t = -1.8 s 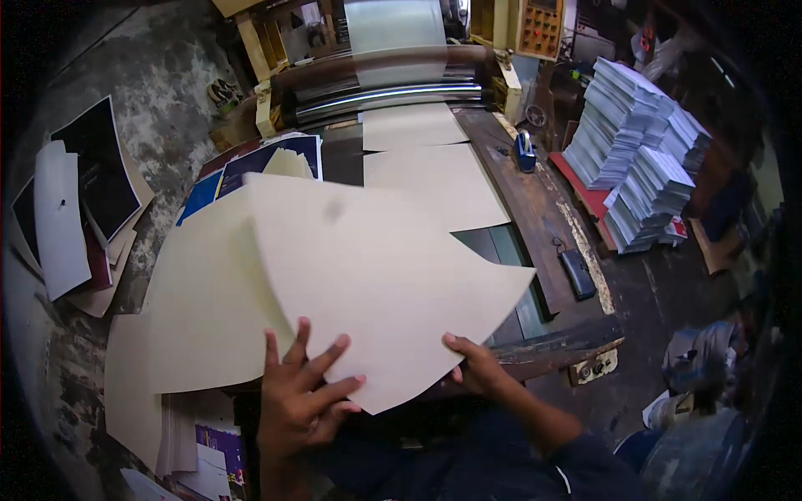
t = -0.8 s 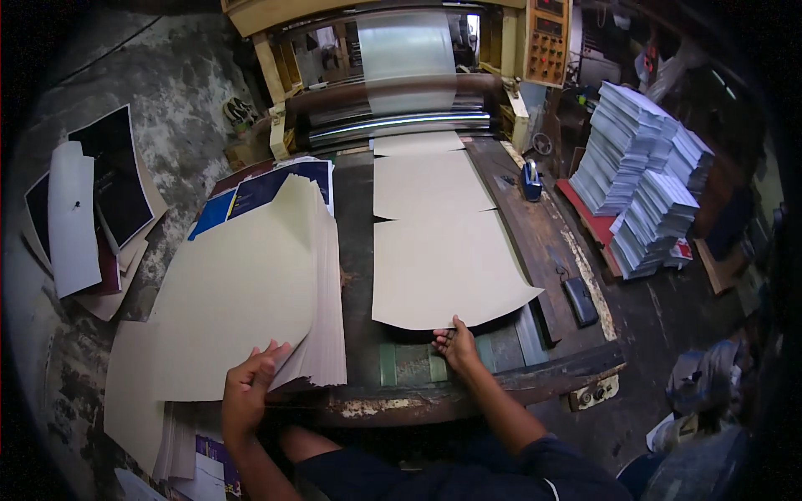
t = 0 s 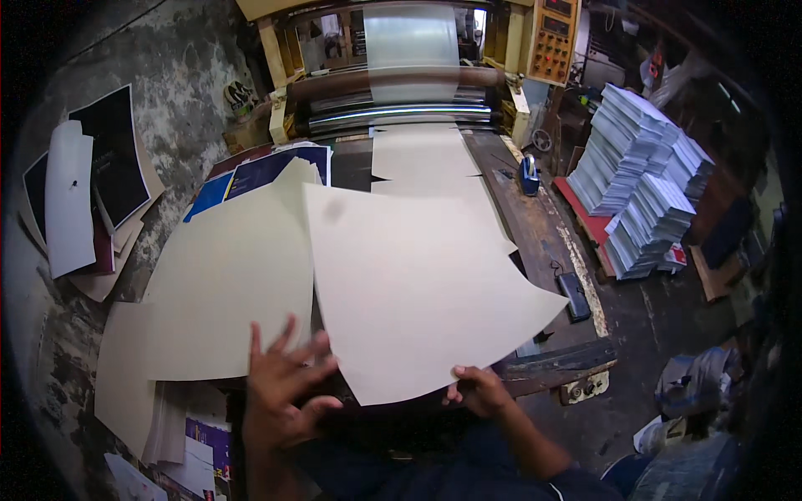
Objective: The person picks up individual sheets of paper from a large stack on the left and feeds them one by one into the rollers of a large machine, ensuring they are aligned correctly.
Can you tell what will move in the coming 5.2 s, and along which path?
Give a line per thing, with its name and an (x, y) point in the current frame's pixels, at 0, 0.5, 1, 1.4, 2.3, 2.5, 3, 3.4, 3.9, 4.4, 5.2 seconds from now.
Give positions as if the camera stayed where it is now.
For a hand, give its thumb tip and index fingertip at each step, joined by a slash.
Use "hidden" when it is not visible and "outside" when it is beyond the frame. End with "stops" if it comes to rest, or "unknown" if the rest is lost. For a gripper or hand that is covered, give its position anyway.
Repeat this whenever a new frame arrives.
cream paper sheet: (414, 288) (445, 332) (436, 290) (406, 150) stops
cream paper sheet: (232, 278) (239, 277) (235, 280) (290, 269) (441, 357) (441, 350) (437, 308) (407, 177) stops
cream paper sheet: hidden hidden hidden hidden (239, 282) (240, 281) (237, 280) (242, 265) (392, 316) (445, 357) (447, 308)
cream paper sheet: hidden hidden hidden hidden hidden hidden hidden hidden (210, 297) (210, 297) (232, 280)
left hand: (345, 400)/(329, 365) (268, 340)/(269, 349) (217, 332)/(237, 330) (292, 362)/(300, 358) (304, 359)/(284, 332) (300, 359)/(283, 336) (257, 343)/(259, 331) (235, 342)/(225, 321) (385, 449)/(383, 419) (322, 381)/(284, 310) (266, 332)/(269, 343)
right hand: (457, 369)/(444, 374) (444, 404)/(431, 409) (448, 346)/(431, 352) (453, 327)/(437, 328) (450, 426)/(440, 430) (451, 418)/(442, 421) (457, 360)/(442, 368) (459, 339)/(445, 344) (477, 363)/(456, 355) (456, 419)/(449, 423) (465, 363)/(451, 370)

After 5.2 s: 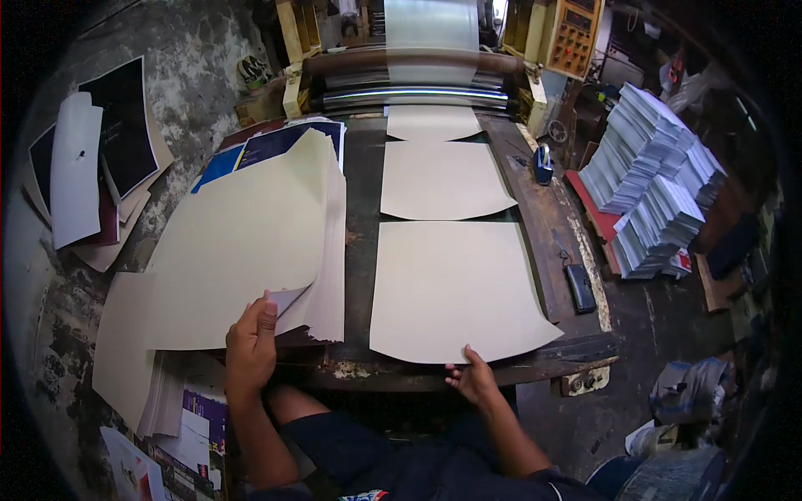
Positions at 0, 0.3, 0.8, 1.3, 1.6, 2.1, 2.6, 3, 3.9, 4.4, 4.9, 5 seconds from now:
cream paper sheet: (455, 288) (456, 270) (425, 144) stops
cream paper sheet: (238, 244) (242, 241) (395, 283) (454, 335) (458, 342) (447, 307) (448, 210) stops
cream paper sheet: hidden hidden (209, 264) (233, 246) (238, 245) (230, 246) (225, 248) (377, 269) (460, 339) (455, 301) (457, 276) (457, 276)
cream paper sheet: hidden hidden hidden hidden hidden hidden hidden (197, 271) (250, 250) (236, 254) (249, 259) (309, 259)
left hand: (270, 301)/(272, 312) (225, 296)/(248, 294) (375, 400)/(358, 385) (301, 333)/(288, 301) (292, 324)/(287, 302) (274, 295)/(263, 266) (250, 316)/(260, 321) (356, 413)/(349, 403) (295, 323)/(289, 306) (284, 298)/(282, 316) (283, 324)/(292, 322) (323, 363)/(326, 360)
right hand: (468, 345)/(454, 351) (468, 328)/(455, 332) (485, 345)/(457, 339) (459, 400)/(448, 404) (458, 411)/(445, 415) (466, 362)/(449, 367) (473, 357)/(470, 347) (500, 357)/(471, 334) (461, 403)/(447, 405) (468, 361)/(454, 362) (473, 358)/(469, 343) (481, 355)/(466, 334)

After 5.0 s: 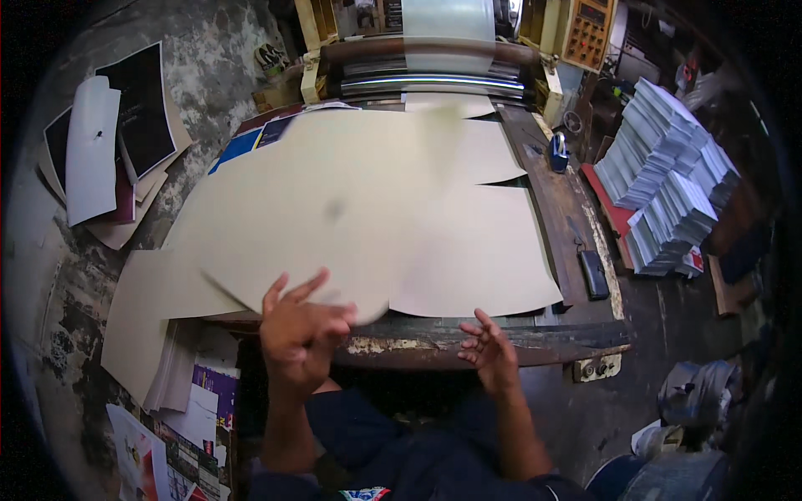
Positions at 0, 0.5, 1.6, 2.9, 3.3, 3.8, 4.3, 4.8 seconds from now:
cream paper sheet: (332, 213) (456, 298) (470, 284) (431, 112) stops
cream paper sheet: hidden (255, 222) (253, 223) (479, 321) (480, 313) (464, 276) (469, 189) (469, 189)
cream paper sheet: hidden hidden hidden (269, 218) (269, 213) (255, 217) (324, 201) (466, 305)
left hand: (339, 319)/(343, 319) (347, 326)/(330, 286) (252, 253)/(272, 269) (316, 294)/(307, 273) (311, 294)/(305, 277) (297, 282)/(301, 281) (322, 317)/(331, 314) (364, 346)/(352, 309)
right hand: (495, 331)/(481, 311) (484, 364)/(474, 367) (485, 343)/(465, 346) (475, 403)/(461, 406) (475, 398)/(461, 401) (488, 349)/(469, 353) (501, 342)/(491, 332) (494, 368)/(482, 369)

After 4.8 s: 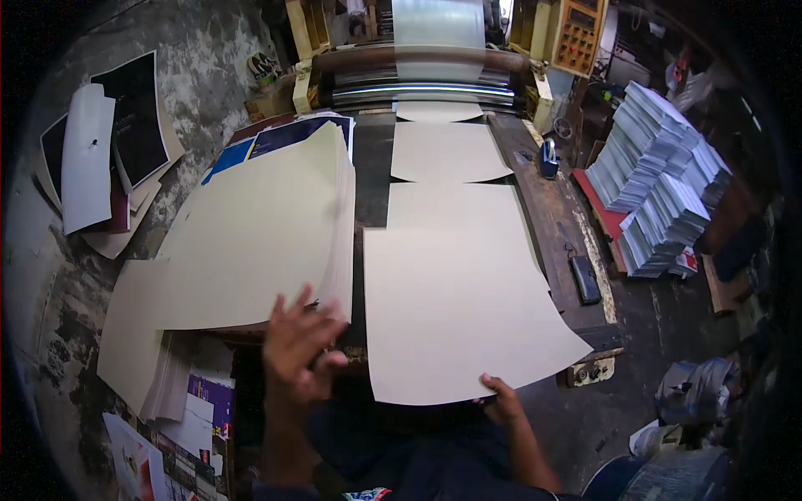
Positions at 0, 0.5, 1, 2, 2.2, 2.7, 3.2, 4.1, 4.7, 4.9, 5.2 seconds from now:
cream paper sheet: (457, 313) (466, 341) (463, 320) (475, 125) stops
cream paper sheet: (251, 232) (251, 232) (254, 232) (405, 277) (445, 300) (451, 345) (460, 332) (472, 212) stops
cream paper sheet: hidden hidden hidden (249, 239) (249, 239) (249, 239) (249, 239) (283, 194) (470, 318) (463, 329) (471, 335)
left hand: (356, 356)/(344, 320) (305, 307)/(298, 290) (285, 291)/(292, 289) (387, 410)/(386, 402) (421, 432)/(432, 402) outside (337, 336)/(308, 261) (241, 294)/(233, 274) (312, 325)/(303, 285) (302, 307)/(295, 281) (299, 306)/(294, 287)
right hand: (487, 375)/(475, 376) (472, 410)/(460, 414) (478, 382)/(460, 390) (508, 352)/(484, 335) (489, 366)/(477, 359) (474, 402)/(463, 406) (465, 397)/(449, 405) (467, 335)/(461, 331) (464, 368)/(454, 370) (460, 390)/(448, 395) (460, 414)/(445, 414)

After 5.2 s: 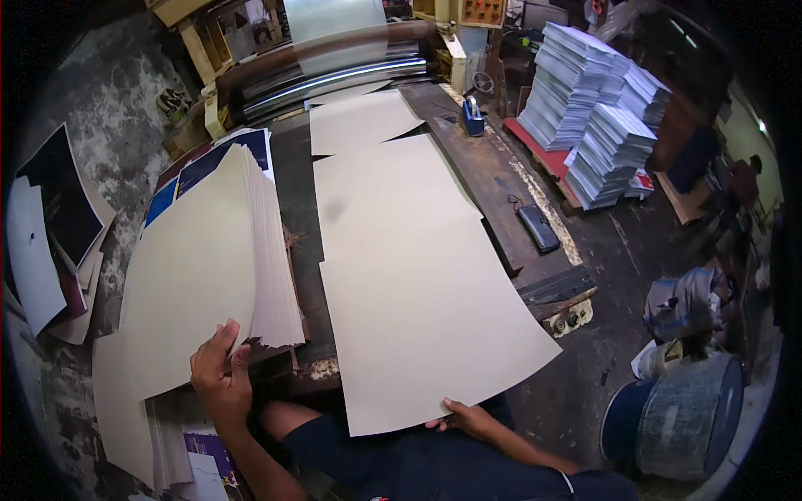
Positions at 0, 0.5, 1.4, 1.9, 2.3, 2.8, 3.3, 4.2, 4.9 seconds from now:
cream paper sheet: (429, 319) (423, 294) (357, 115) stops
cream paper sheet: (188, 276) (193, 259) (402, 270) (439, 327) (432, 327) (437, 293) (430, 156) stops
cream paper sheet: hidden hidden (178, 293) (178, 293) (194, 271) (211, 259) (184, 254) (403, 326) (395, 327)
left hand: (244, 344)/(233, 326) (217, 336)/(220, 336) (289, 420)/(301, 386) (245, 344)/(232, 326) (234, 342)/(230, 328) (211, 334)/(214, 331) (170, 337)/(172, 326) (259, 342)/(226, 321) (219, 316)/(210, 307)
right hand: (444, 397)/(431, 401) (439, 361)/(423, 369) (437, 337)/(415, 320) (446, 391)/(437, 400) (454, 402)/(441, 409) (447, 353)/(431, 359) (476, 345)/(476, 334) (455, 375)/(446, 379) (446, 378)/(434, 383)

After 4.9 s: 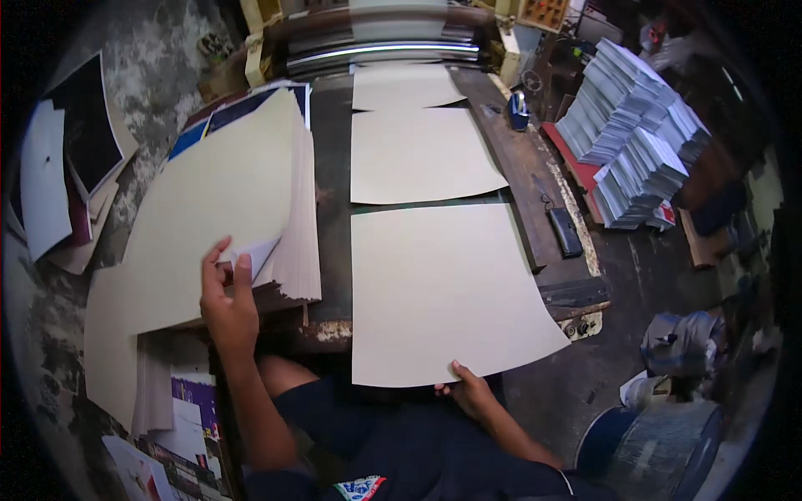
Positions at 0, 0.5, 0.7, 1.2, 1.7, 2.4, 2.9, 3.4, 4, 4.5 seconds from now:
cream paper sheet: (445, 292) (483, 256) (404, 83) stops
cream paper sheet: (211, 213) (217, 217) (227, 213) (220, 197) (460, 281) (462, 293) (453, 240) (435, 162) stops
cream paper sheet: hidden hidden hidden hidden (200, 236) (216, 218) (214, 216) (271, 193) (441, 293) (452, 298)
left hand: (243, 255)/(234, 244) (253, 285)/(252, 285) (256, 293)/(251, 294) (193, 304)/(203, 290) (359, 409)/(357, 378) (254, 299)/(249, 281) (236, 288)/(242, 288) (256, 322)/(264, 326) (282, 312)/(262, 282) (244, 288)/(250, 292)
right hand: (456, 361)/(441, 364) (447, 309)/(434, 312) (446, 312)/(442, 307) (465, 311)/(448, 300) (462, 327)/(445, 318) (444, 357)/(429, 359) (445, 299)/(425, 305) (449, 286)/(430, 280) (456, 354)/(447, 358) (455, 364)/(443, 367)

